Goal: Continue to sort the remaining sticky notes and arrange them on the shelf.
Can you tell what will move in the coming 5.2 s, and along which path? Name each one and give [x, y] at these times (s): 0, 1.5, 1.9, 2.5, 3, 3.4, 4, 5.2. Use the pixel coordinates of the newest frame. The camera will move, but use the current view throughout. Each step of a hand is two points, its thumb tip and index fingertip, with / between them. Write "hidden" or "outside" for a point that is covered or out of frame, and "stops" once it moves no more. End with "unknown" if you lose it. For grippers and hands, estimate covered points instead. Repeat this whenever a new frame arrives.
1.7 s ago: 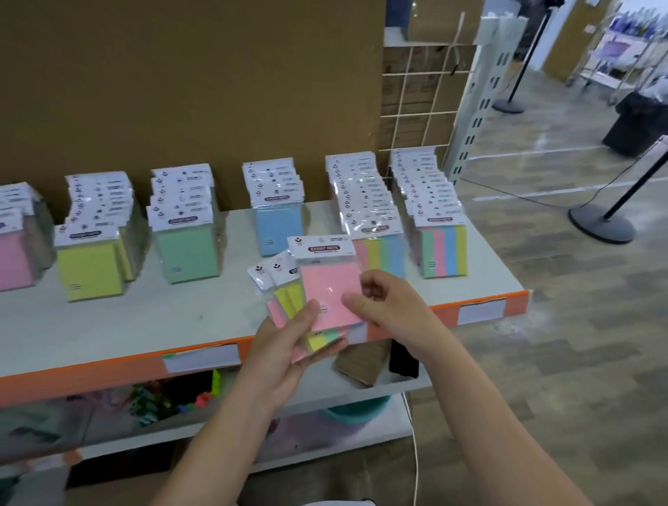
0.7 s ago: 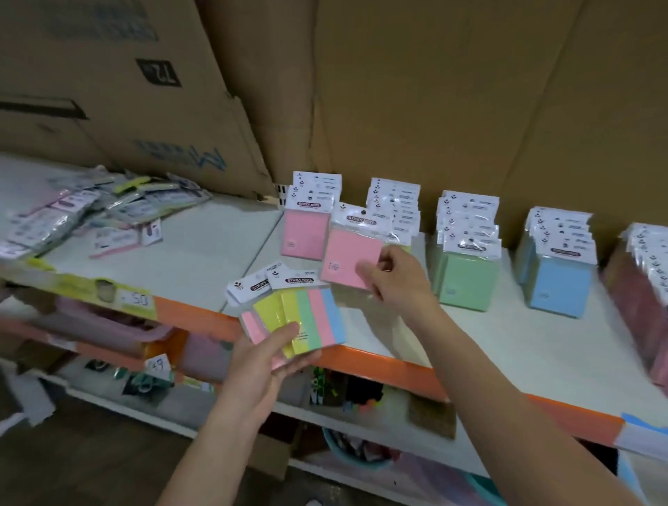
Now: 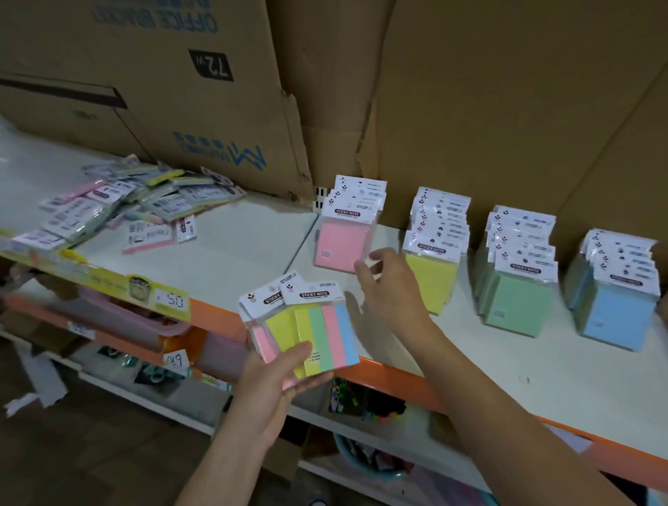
yellow-green-pink-blue striped sticky note pack: [324, 331] outside outside outside outside outside hidden hidden
yellow sticky note pack: [284, 326] outside outside [590, 370] [430, 282] stops
pink sticky note pack: [263, 341] outside outside [493, 382] [378, 356] [385, 329] [343, 259] [334, 240]
left hand: [312, 350]/[302, 318] outside outside [489, 385]/[493, 364] [375, 360]/[377, 341] [373, 350]/[371, 321] [280, 326]/[287, 333] [69, 267]/[71, 275]
right hand: [358, 260]/[366, 259] outside outside [597, 387]/[623, 405] [438, 296]/[455, 296] [423, 325]/[424, 334] [357, 280]/[362, 280] [183, 251]/[173, 254]

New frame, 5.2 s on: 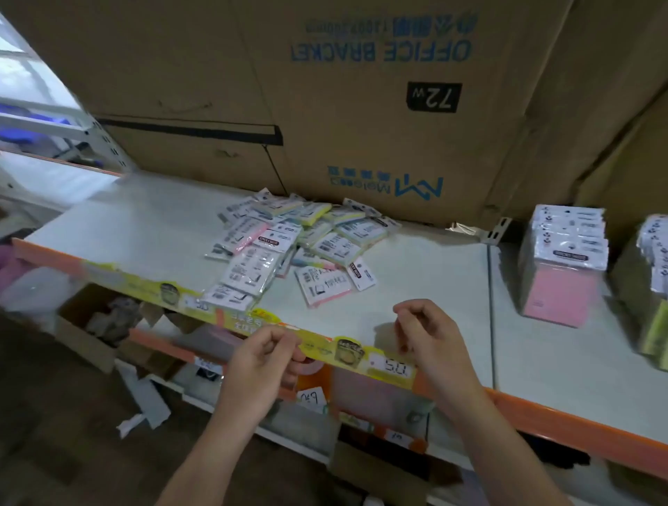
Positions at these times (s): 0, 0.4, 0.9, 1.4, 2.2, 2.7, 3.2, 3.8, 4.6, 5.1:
blue sticky note packs: hidden hidden hidden hidden hidden hidden hidden hidden [396, 375] outside
pale yellow sticky note pack: hidden hidden hidden hidden hidden hidden hidden hidden [347, 342] outside
blue sticky note pack: hidden hidden hidden hidden hidden hidden hidden hidden [338, 337] outside
pink-yellow-green-blue striped sticky note pack: hidden hidden hidden hidden hidden hidden hidden hidden [322, 348] outside
left hand: [289, 337]/[297, 347] [267, 299]/[247, 277] [252, 304]/[233, 264] [225, 301]/[212, 256] [264, 247]/[262, 229] [253, 216]/[245, 187] [291, 210]/[280, 186] [294, 271]/[298, 235] [345, 371]/[383, 348] outside
right hand: [401, 312]/[393, 316] [335, 282]/[327, 288] [261, 268]/[275, 288] [309, 274]/[313, 280] [300, 249]/[308, 253] [322, 232]/[329, 238] [327, 236]/[336, 240] [320, 238]/[314, 250] [390, 392]/[406, 370] outside

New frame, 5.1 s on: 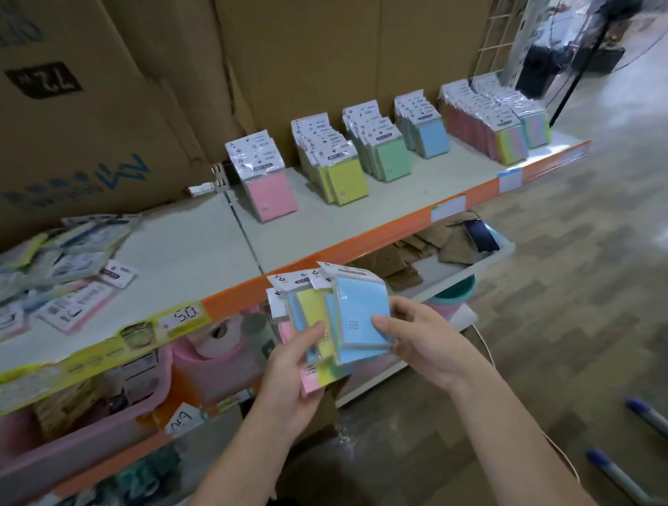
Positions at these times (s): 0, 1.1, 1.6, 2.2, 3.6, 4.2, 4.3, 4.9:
blue sticky note packs: [362, 311] [444, 180] [447, 140] [440, 138] [440, 138] hidden hidden hidden
pale yellow sticky note pack: [315, 311] [409, 191] [426, 176] [428, 180] [344, 180] stops
blue sticky note pack: [296, 312] [411, 178] [425, 166] [425, 169] [383, 187] [442, 146] [439, 145] [442, 140]
pink-yellow-green-blue striped sticky note pack: [291, 334] [409, 188] [446, 184] [448, 188] [369, 207] [434, 190] [441, 189] [487, 159]
left hand: [325, 327]/[331, 308] [441, 183]/[434, 178] [455, 163]/[440, 164] [453, 171]/[443, 165] [383, 189]/[375, 187] [431, 180]/[434, 179] [437, 178]/[438, 176] [468, 142]/[475, 152]
right hand: [370, 320]/[364, 312] [450, 182]/[449, 184] [456, 141]/[456, 136] [452, 147]/[447, 152] [389, 191]/[388, 185] [449, 149]/[455, 140] [447, 147]/[453, 137] [495, 156]/[496, 150]

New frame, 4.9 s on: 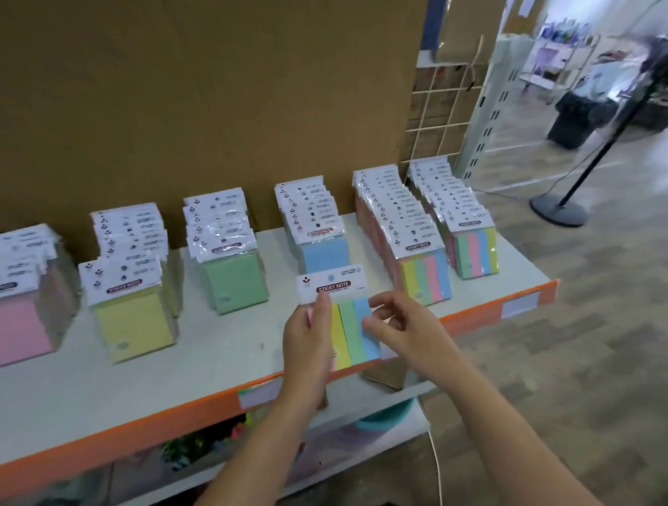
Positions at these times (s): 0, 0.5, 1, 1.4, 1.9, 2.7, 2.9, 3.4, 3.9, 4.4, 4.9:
pink-yellow-green-blue striped sticky note pack: [343, 323] [460, 279] [481, 249] [478, 251] [478, 251] hidden hidden hidden hidden hidden hidden
left hand: [321, 289]/[337, 303] [411, 305]/[418, 315] [440, 301]/[448, 312] [433, 315]/[445, 327] outside outside outside outside outside outside outside
right hand: [361, 318]/[365, 309] [477, 283]/[478, 283] [471, 270]/[494, 255] [501, 266]/[500, 253] [384, 350]/[389, 364] outside outside outside outside outside outside

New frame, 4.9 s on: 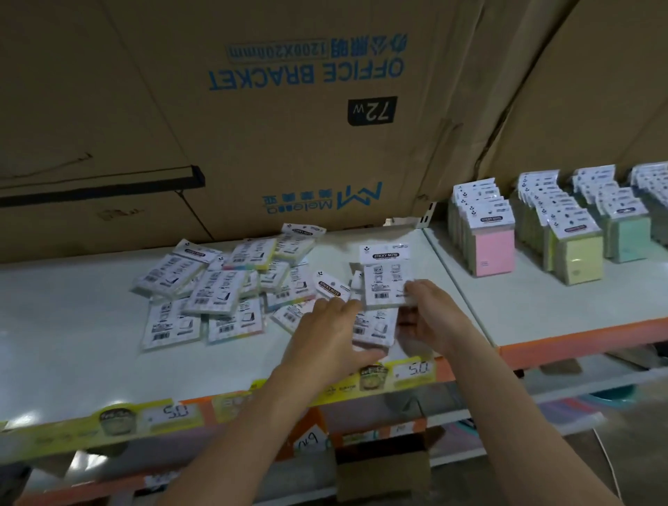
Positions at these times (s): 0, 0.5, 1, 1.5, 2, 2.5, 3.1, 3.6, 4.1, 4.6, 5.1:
pink sticky note packs: hidden hidden hidden hidden hidden hidden hidden hidden [336, 295] [364, 320] [481, 313]
pink-green-yellow-blue striped sticky note packs: hidden hidden hidden hidden hidden hidden hidden hidden [309, 294] [314, 328] [420, 328]
left hand: [385, 351]/[358, 307] [337, 321]/[307, 288] [321, 286]/[303, 287] [317, 288]/[297, 273] [344, 320]/[337, 312] [308, 268]/[292, 250] [309, 253]/[299, 263] [368, 299]/[327, 271] [312, 290]/[306, 289] [339, 338]/[340, 315] [452, 344]/[442, 319]
right hand: [401, 289]/[390, 292] [382, 300]/[381, 290] [345, 300]/[342, 300] [332, 294]/[330, 294] [345, 274]/[345, 292] [354, 273]/[363, 276] [358, 273]/[369, 275] [361, 274]/[345, 266] [336, 287]/[332, 288] [381, 301]/[382, 314] [490, 304]/[485, 303]

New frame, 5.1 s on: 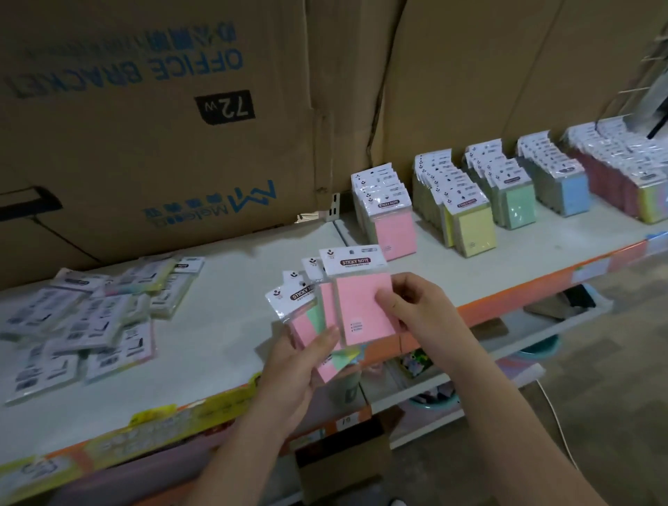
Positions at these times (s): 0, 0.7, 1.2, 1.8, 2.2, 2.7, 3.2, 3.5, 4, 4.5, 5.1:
pink sticky note packs: [364, 299] [404, 241] [397, 239] stops
pink-green-yellow-blue striped sticky note packs: [310, 324] [374, 308] [380, 295] [519, 289] [661, 308] outside outside outside outside outside outside
blue sticky note pack: hidden [398, 288] [467, 291] [547, 295] [598, 298] outside outside outside outside outside [581, 193]
left hand: [339, 335]/[335, 311] [388, 301]/[371, 290] [382, 309]/[376, 284] [470, 290]/[477, 283] [624, 311]/[611, 301] outside outside outside outside outside [602, 240]/[614, 238]
right hand: [378, 288]/[375, 288] [413, 239]/[414, 229] [416, 250]/[423, 236] [526, 292]/[523, 300] outside outside outside outside outside outside [595, 201]/[591, 188]

